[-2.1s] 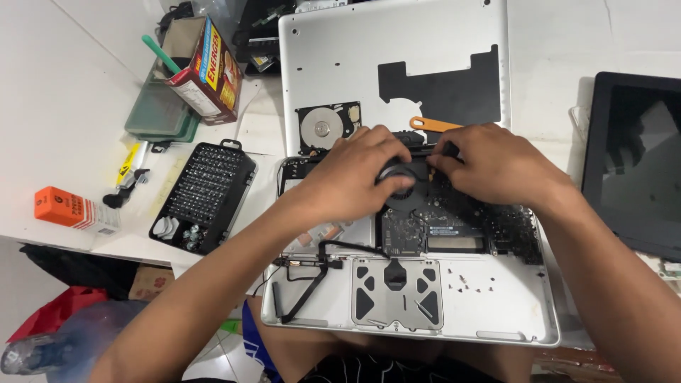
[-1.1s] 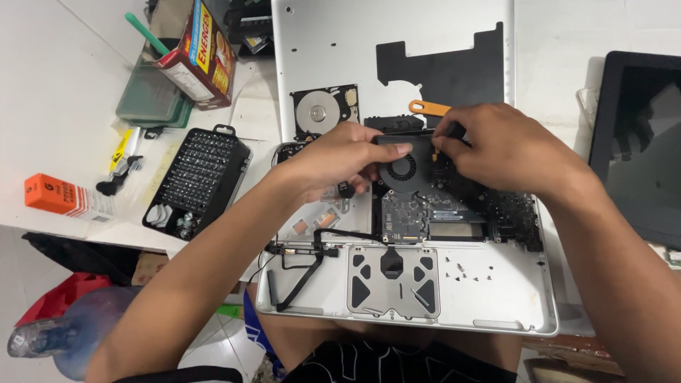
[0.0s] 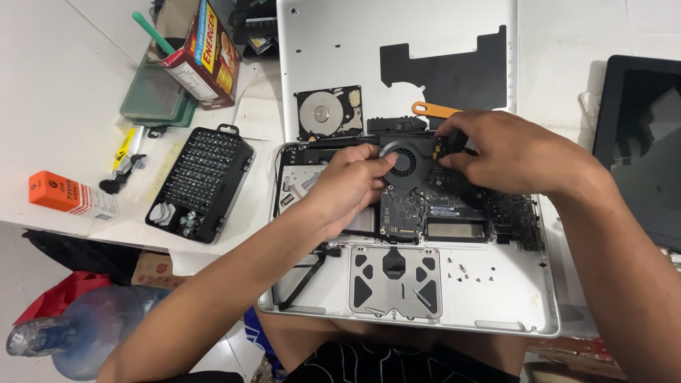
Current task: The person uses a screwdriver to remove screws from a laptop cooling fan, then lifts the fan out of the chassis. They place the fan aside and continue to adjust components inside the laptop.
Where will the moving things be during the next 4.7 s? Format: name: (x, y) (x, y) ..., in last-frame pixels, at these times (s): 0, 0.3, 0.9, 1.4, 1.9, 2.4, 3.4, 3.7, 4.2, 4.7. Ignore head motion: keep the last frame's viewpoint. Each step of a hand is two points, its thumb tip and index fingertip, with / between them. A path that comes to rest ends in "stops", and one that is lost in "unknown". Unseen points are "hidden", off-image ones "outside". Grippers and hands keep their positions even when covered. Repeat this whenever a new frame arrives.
black logic board with cooling fan: (455, 191) (454, 191) (452, 198) (453, 194) (450, 191) (449, 189) (442, 192) (439, 197) (440, 201) (448, 200)
left hand: (398, 159)/(395, 160) (399, 153)/(393, 148) (392, 175)/(372, 146) (386, 204)/(362, 213) (379, 269)/(369, 260) (368, 288)/(371, 277) (353, 298)/(365, 279) (355, 298)/(368, 278) (373, 260)/(377, 229) (390, 271)/(386, 216)
right hand: (447, 162)/(440, 135) (447, 164)/(441, 136) (432, 180)/(440, 143) (426, 163)/(444, 146) (419, 161)/(446, 144) (415, 158)/(445, 146) (411, 165)/(437, 142) (408, 184)/(426, 144) (409, 192)/(419, 145) (435, 189)/(442, 151)

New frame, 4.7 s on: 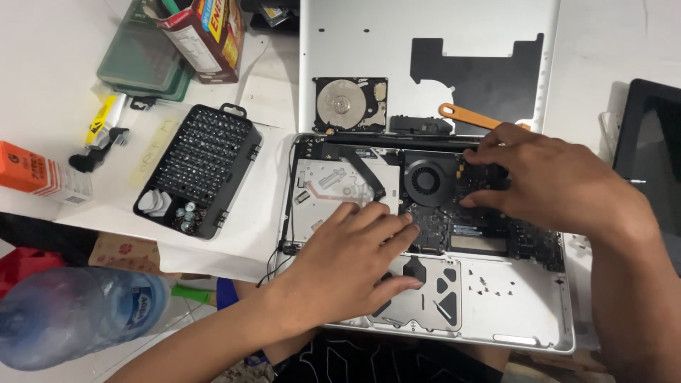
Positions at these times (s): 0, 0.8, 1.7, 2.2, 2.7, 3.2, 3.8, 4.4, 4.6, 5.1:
precision screwdriver: (635, 182) hidden hidden hidden hidden hidden (570, 184) (597, 185) (606, 185) (631, 186)
left hand: (419, 287)/(415, 227) (440, 220)/(450, 144) (450, 155)/(455, 150) (451, 155)/(419, 171) (420, 155)/(422, 151) (403, 195)/(412, 150) (407, 192)/(413, 153) (415, 177)/(411, 145) (429, 181)/(417, 145) (428, 175)/(419, 158)
right hand: (464, 201)/(469, 160) (473, 188)/(473, 157) (473, 187)/(477, 158) (474, 187)/(477, 160) (471, 186)/(473, 160) (449, 190)/(448, 153) (421, 211)/(437, 163) (433, 193)/(441, 152) (440, 188)/(442, 154) (468, 244)/(471, 157)

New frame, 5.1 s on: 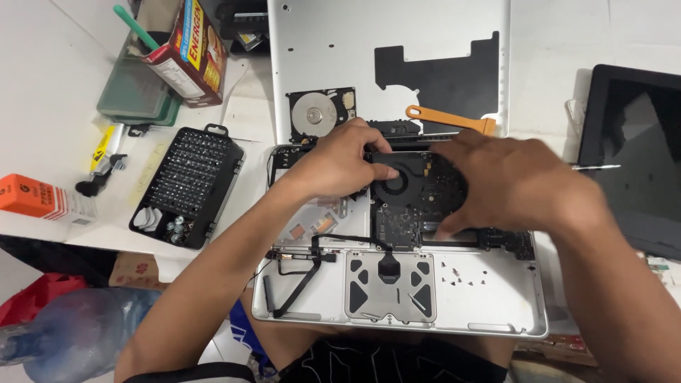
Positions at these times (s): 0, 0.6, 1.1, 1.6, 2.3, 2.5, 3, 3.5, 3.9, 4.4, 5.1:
precision screwdriver: (580, 167) (564, 165) (566, 168) (586, 169) (574, 107) (569, 113) (557, 121) (600, 174) (572, 180) (571, 173) (570, 168)
black flex cable with connector: (355, 238) (355, 238) (355, 238) (355, 238) hidden hidden hidden hidden (361, 259) (351, 252) (336, 244)
left hand: (396, 173)/(388, 158) (400, 159)/(388, 160) (395, 160)/(387, 164) (398, 169)/(385, 158) (407, 261)/(408, 149) (406, 263)/(409, 148) (394, 258)/(404, 158) (374, 276)/(380, 216) (356, 288)/(359, 258) (358, 307)/(369, 263) (364, 326)/(377, 290)
right hand: (435, 235)/(435, 153) (432, 242)/(433, 156) (429, 242)/(433, 159) (416, 221)/(438, 144) (497, 132)/(534, 87) (498, 135)/(532, 88) (488, 150)/(522, 99) (436, 234)/(439, 136) (429, 242)/(430, 152) stops

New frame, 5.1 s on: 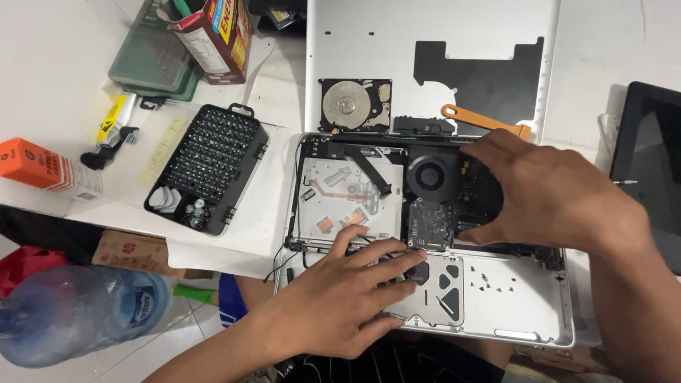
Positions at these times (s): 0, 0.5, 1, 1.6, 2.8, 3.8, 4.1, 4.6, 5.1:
black logic board with cooling fan: (477, 198) (479, 198) (483, 206) (483, 203) (493, 205) (493, 210) (490, 209) (487, 207) (484, 207)
precision screwdriver: (621, 182) (621, 174) (613, 174) (605, 168) (680, 201) (565, 148) (572, 153) stops
left hand: (397, 325)/(410, 289) (404, 315)/(411, 279) (418, 259)/(418, 229) (432, 255)/(430, 219) (429, 256)/(437, 224) (425, 257)/(425, 230) stops
right hand: (466, 245)/(467, 149) (467, 244)/(466, 144) (466, 244)/(467, 146) (466, 242)/(469, 144) (627, 173)/(600, 161) (567, 167)/(573, 144) (551, 265)/(576, 238) (541, 272)/(561, 276) (540, 275)/(559, 289)

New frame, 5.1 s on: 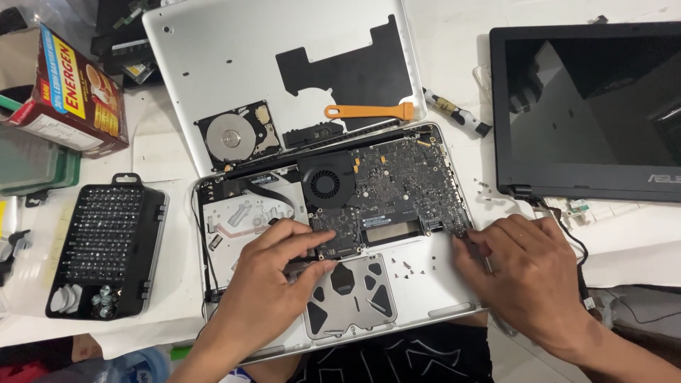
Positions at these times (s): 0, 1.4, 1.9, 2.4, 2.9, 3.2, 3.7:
black logic board with cooling fan: (383, 194) (382, 195) (387, 190) (371, 193) (370, 187) stops
left hand: (333, 264)/(336, 234) (340, 270)/(332, 230) (316, 217)/(310, 186) (320, 162)/(320, 152) (318, 155)/(314, 170) (329, 147)/(323, 161) (330, 151)/(344, 131)
right hand: (453, 240)/(474, 247) (454, 243)/(478, 237) (453, 240)/(479, 234) (395, 246)/(381, 152) (394, 235)/(365, 147) (392, 231)/(364, 143) (390, 231)/(364, 142)

